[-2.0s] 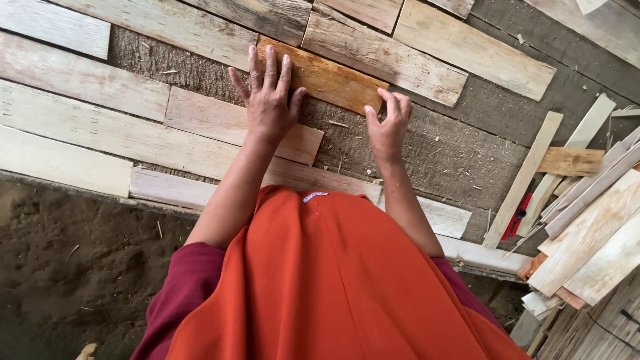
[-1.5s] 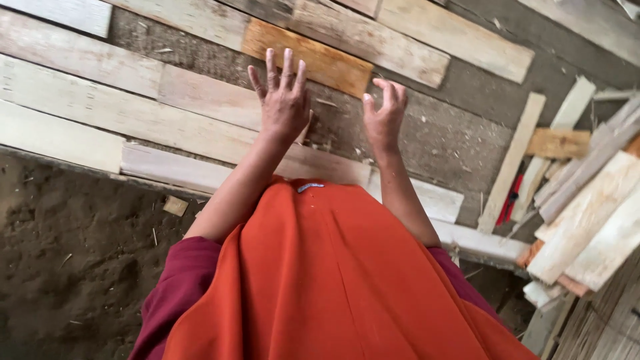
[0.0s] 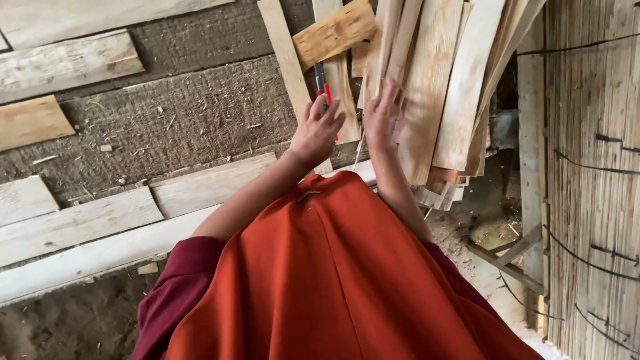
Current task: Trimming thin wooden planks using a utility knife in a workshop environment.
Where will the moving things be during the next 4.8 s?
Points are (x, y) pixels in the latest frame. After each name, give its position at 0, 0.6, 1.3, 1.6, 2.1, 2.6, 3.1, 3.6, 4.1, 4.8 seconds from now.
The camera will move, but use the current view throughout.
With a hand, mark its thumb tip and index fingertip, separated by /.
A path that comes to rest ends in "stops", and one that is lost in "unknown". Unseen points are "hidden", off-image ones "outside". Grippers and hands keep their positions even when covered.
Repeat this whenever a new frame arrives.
wide pale thin wooden plank: (336, 70) (336, 70) (336, 70) (336, 70) (326, 77) (367, 56) (92, 155) (35, 227) (46, 222) (18, 190)
long narrow tan wooden strip: (292, 75) (292, 75) (282, 78) (284, 74) (278, 74) (299, 89) stops
left hand: (328, 132)/(343, 115) (350, 127)/(356, 114) (302, 103)/(311, 98) (290, 104)/(288, 82) (302, 109)/(295, 85) (308, 102)/(296, 83) (186, 140)/(191, 138) (129, 206)/(101, 204) (129, 196)/(96, 195) (113, 189)/(58, 181)
right hand: (379, 94)/(384, 76) (374, 103)/(380, 94) (326, 115)/(334, 109) (298, 141)/(305, 124) (327, 111)/(335, 94) (360, 81)/(375, 64) (224, 146)/(216, 118) (155, 178)/(128, 161) (155, 174)/(133, 155) (154, 161)/(135, 154)

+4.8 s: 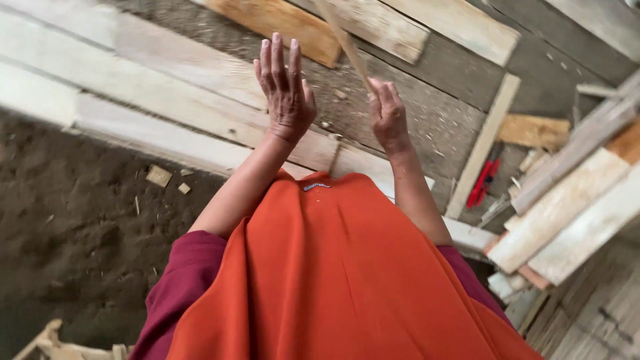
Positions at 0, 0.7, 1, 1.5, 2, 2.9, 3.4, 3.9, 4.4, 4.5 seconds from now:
red utility knife: (485, 178) (485, 178) (518, 159) (492, 145) (493, 144) (482, 142) (481, 163) (470, 165) stops
wide pale thin wooden plank: (346, 45) (479, 119) (479, 126) (480, 124) (483, 114) (486, 109) (489, 118) (491, 127) (494, 123) (496, 124)
long narrow tan wooden strip: (483, 146) (483, 146) (483, 146) (483, 146) (493, 127) (486, 121) (487, 123) (478, 130) stops
left hand: (302, 83)/(294, 44) (443, 148)/(463, 120) (453, 148)/(466, 115) (449, 157)/(464, 115) (457, 135)/(465, 104) (454, 122)/(479, 88) (469, 127)/(483, 89) stops
right hand: (373, 96)/(368, 79) (480, 172)/(476, 169) (491, 170)/(512, 163) (469, 152)/(489, 153) (471, 151)/(491, 149) (465, 149)/(485, 145) (457, 166)/(480, 163) (453, 169)/(477, 161) stops

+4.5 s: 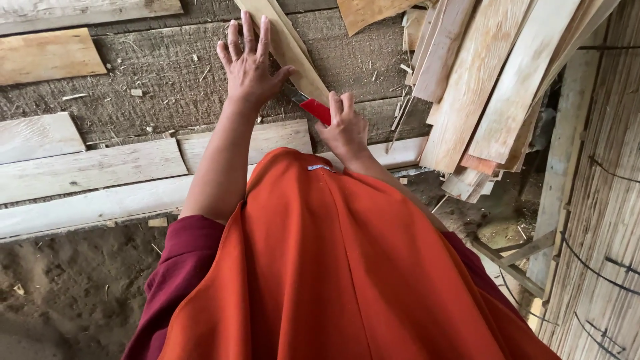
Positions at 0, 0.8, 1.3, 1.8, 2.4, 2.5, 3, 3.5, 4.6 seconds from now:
red utility knife: (314, 108) (316, 106) (316, 107) (315, 107) (326, 101) (350, 87) (344, 88) stops
right hand: (324, 116)/(333, 91) (323, 114)/(335, 90) (323, 114)/(335, 89) (323, 114)/(333, 90) (322, 105)/(336, 92) (346, 102)/(347, 95) (338, 104)/(346, 98) (336, 105)/(348, 100) (337, 106)/(349, 102)

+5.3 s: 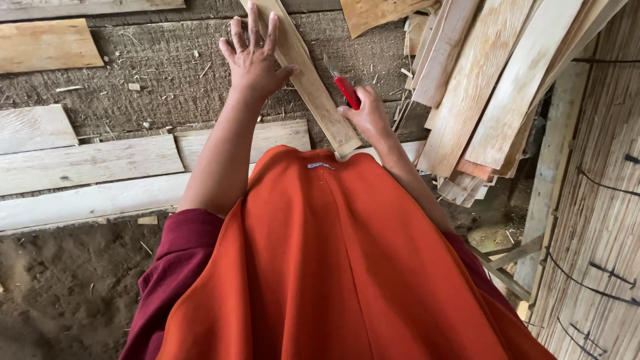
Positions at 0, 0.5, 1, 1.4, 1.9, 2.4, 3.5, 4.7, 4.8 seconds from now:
red utility knife: (345, 90) (327, 97) (322, 102) (322, 103) (322, 102) (322, 102) (323, 99) (294, 12) (279, 2)
wide pale thin wooden plank: (305, 55) (306, 57) (307, 59) (307, 60) (308, 60) (308, 61) (310, 63) (294, 51) (292, 50)
long narrow tan wooden strip: (302, 72) (299, 69) (299, 67) (299, 68) (300, 68) (300, 68) (301, 69) (295, 65) (292, 62)
left hand: (296, 68)/(275, 14) (298, 69)/(274, 15) (298, 70)/(277, 17) (298, 71)/(277, 17) (298, 73)/(277, 18) (297, 72)/(277, 17) (295, 70)/(276, 17) (300, 82)/(267, 11) (300, 81)/(264, 11)
right hand: (339, 107)/(351, 104) (317, 114)/(333, 93) (320, 116)/(331, 90) (320, 116)/(331, 90) (321, 116)/(332, 90) (320, 116)/(331, 89) (319, 115)/(331, 88) (305, 40)/outside (296, 33)/outside

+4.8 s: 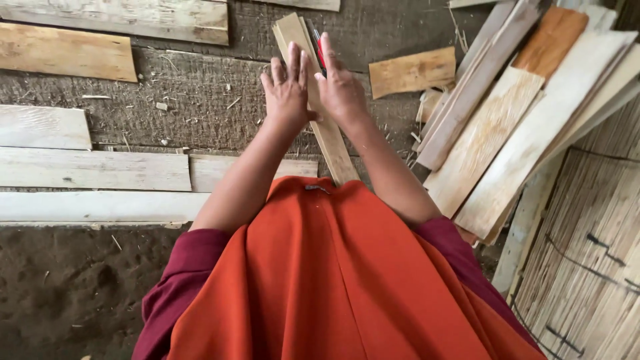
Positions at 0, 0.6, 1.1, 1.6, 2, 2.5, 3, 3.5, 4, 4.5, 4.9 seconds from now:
red utility knife: (319, 48) (305, 38) hidden hidden hidden (311, 47) (301, 43) (321, 76) (341, 109) (330, 97) (313, 48)
right hand: (327, 77)/(328, 32) (318, 68)/(313, 21) (315, 104)/(321, 49) (336, 127)/(338, 88) (347, 172)/(352, 133) (318, 75)/(316, 31) (314, 75)/(308, 30) (339, 128)/(335, 86) (343, 124)/(345, 88) (315, 118)/(336, 78) (320, 73)/(319, 30)

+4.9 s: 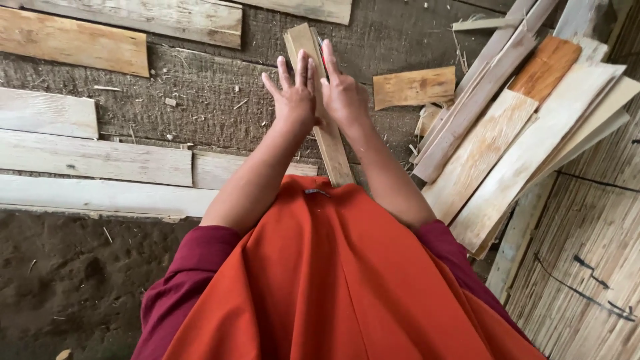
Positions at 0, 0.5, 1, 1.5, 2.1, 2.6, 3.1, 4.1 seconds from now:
red utility knife: (323, 55) (329, 79) (335, 101) (340, 121) (392, 114) (390, 119) (387, 125) (365, 127)
wide pale thin wooden plank: (323, 103) (320, 101) (328, 104) (326, 101) (333, 105) (327, 106) (324, 96) (312, 94)
long narrow tan wooden strip: (320, 107) (319, 106) (323, 109) (322, 105) (383, 96) (380, 98) (375, 94) (340, 88)
left hand: (325, 126)/(312, 61) (323, 126)/(309, 59) (322, 125)/(312, 54) (327, 120)/(316, 57) (323, 129)/(352, 110) (325, 129)/(342, 124) (320, 87)/(338, 81) (333, 139)/(313, 95)
right hand: (327, 80)/(331, 38) (326, 85)/(328, 43) (354, 155)/(351, 115) (327, 135)/(347, 136) (375, 134)/(390, 132) (375, 138)/(389, 132) (373, 144)/(388, 136) (356, 146)/(370, 134)

